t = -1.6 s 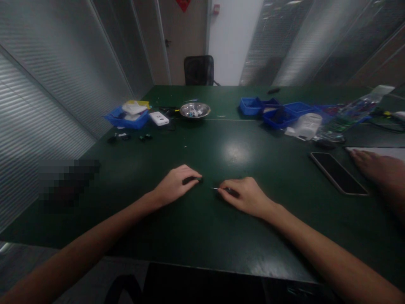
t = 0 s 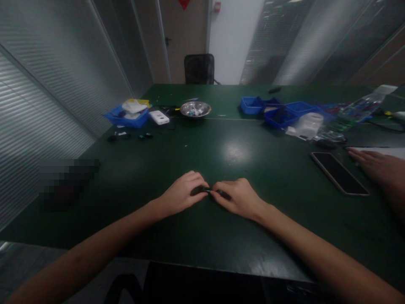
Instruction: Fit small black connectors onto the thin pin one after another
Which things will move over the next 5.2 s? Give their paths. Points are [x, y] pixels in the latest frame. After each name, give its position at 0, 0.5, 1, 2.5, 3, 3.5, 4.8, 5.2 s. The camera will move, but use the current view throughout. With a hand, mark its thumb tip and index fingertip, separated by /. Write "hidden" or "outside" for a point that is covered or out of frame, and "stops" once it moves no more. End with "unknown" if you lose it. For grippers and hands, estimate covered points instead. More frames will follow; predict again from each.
small black connector: [205, 190] [200, 195] [161, 159] [138, 146] [138, 146] [138, 146] [137, 147] [195, 171]
thin metal pin tool with dark handle: [219, 193] [222, 184] stops
left hand: [207, 194]/[209, 191] [196, 199]/[205, 196] [157, 162]/[163, 158] [135, 146]/[133, 143] [137, 144]/[137, 140] [139, 145]/[139, 142] [138, 146]/[136, 143] [194, 172]/[196, 169]
right hand: [214, 193]/[214, 194] [220, 186]/[219, 188] stops

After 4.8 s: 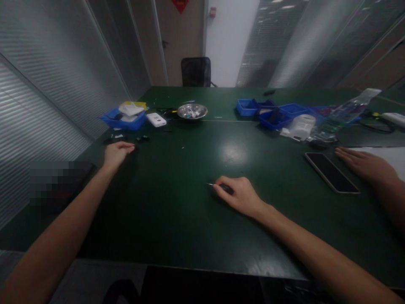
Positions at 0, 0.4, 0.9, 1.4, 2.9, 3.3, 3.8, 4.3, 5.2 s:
small black connector: [133, 149] [190, 173] [205, 188] [205, 188] [129, 149] [132, 149] stops
thin metal pin tool with dark handle: [220, 186] [220, 186] [221, 191] [221, 191] [226, 181] stops
left hand: [135, 148]/[133, 146] [189, 174]/[191, 171] [205, 192]/[210, 182] [205, 192]/[210, 182] [129, 155]/[129, 146] [122, 156]/[120, 155] [128, 148]/[126, 142] [133, 149]/[129, 146] [134, 151]/[131, 147]
right hand: [216, 188]/[217, 190] [217, 188]/[217, 190] [219, 192]/[219, 192] [218, 192]/[218, 192] [223, 182]/[223, 183] stops

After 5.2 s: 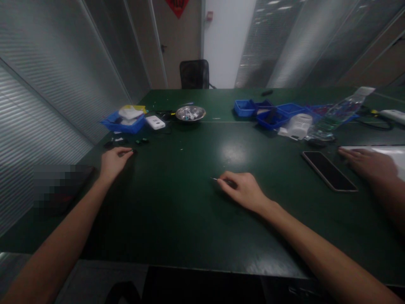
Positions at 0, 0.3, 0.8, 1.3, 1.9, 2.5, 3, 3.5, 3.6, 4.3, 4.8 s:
small black connector: [132, 152] [173, 167] [203, 192] [201, 192] [200, 193] [146, 161] [130, 152] stops
thin metal pin tool with dark handle: [224, 181] [223, 186] [220, 193] [217, 193] [218, 189] stops
left hand: [133, 154]/[131, 150] [171, 170]/[172, 166] [203, 197]/[205, 193] [202, 197]/[205, 193] [200, 198]/[206, 194] [143, 165]/[148, 161] [125, 157]/[120, 153] [126, 151]/[122, 148] [128, 151]/[125, 147] [130, 153]/[127, 149] [130, 153]/[127, 150]
right hand: [220, 182]/[221, 184] [219, 187]/[219, 188] [218, 196]/[217, 197] [215, 195]/[214, 196] [215, 191]/[214, 192] stops

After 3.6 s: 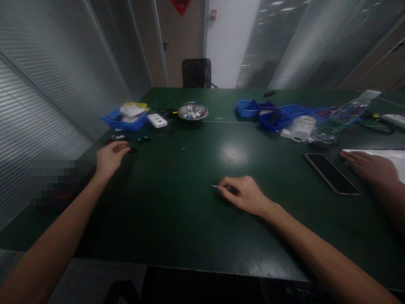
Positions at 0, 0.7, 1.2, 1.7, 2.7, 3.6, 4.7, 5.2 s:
small black connector: [132, 149] [131, 150] [131, 150] [149, 155] [206, 190] [205, 188] [204, 189] [208, 192]
thin metal pin tool with dark handle: [225, 187] [224, 188] [224, 188] [224, 189] [222, 193] [217, 191] [219, 185] [229, 177]
left hand: [130, 149]/[126, 144] [132, 151]/[129, 146] [132, 151]/[129, 147] [151, 157]/[150, 153] [205, 195]/[211, 186] [205, 195]/[210, 187] [205, 196]/[212, 181] [208, 197]/[213, 193]
right hand: [222, 190]/[220, 190] [220, 190]/[220, 191] [221, 190]/[219, 191] [221, 190]/[219, 190] [219, 194]/[218, 195] [213, 192]/[213, 193] [217, 186]/[216, 187] [224, 175]/[223, 179]

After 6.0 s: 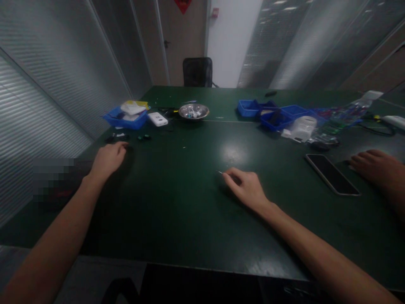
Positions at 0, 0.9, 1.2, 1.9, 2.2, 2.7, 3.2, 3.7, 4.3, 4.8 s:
small black connector: [128, 149] [128, 149] [128, 149] [129, 149] [129, 149] [129, 149] hidden hidden hidden [212, 187]
thin metal pin tool with dark handle: [230, 177] [229, 177] [229, 177] [230, 177] [230, 177] [230, 178] [231, 178] [230, 179] [227, 189] [230, 190]
left hand: [126, 150]/[127, 145] [121, 149]/[118, 147] [125, 149]/[125, 145] stops
right hand: [225, 175]/[225, 179] [226, 176]/[225, 180] [226, 176]/[225, 179] [225, 176]/[224, 179] [225, 177]/[225, 180] [225, 176]/[224, 180] [226, 177]/[225, 180] [226, 178]/[225, 181] [226, 191]/[224, 192] [228, 192]/[226, 192]

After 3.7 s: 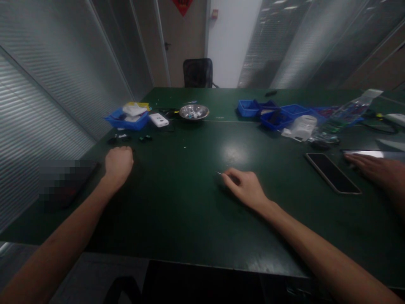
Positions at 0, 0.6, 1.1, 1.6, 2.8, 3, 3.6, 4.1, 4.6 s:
small black connector: hidden hidden [211, 185] [211, 186] [169, 161] [141, 148] [132, 148] stops
thin metal pin tool with dark handle: [229, 177] [226, 187] [229, 188] [227, 189] [235, 176] stops
left hand: [132, 154]/[128, 156] [208, 188]/[211, 186] [209, 190]/[215, 177] [212, 190]/[214, 187] [167, 167]/[170, 160] [144, 151]/[142, 147] [124, 149]/[126, 147] [114, 152]/[115, 149] [115, 152]/[111, 153]
right hand: [224, 176]/[224, 179] [224, 189]/[223, 190] [227, 190]/[225, 190] [225, 190]/[223, 191] [231, 176]/[229, 180] stops

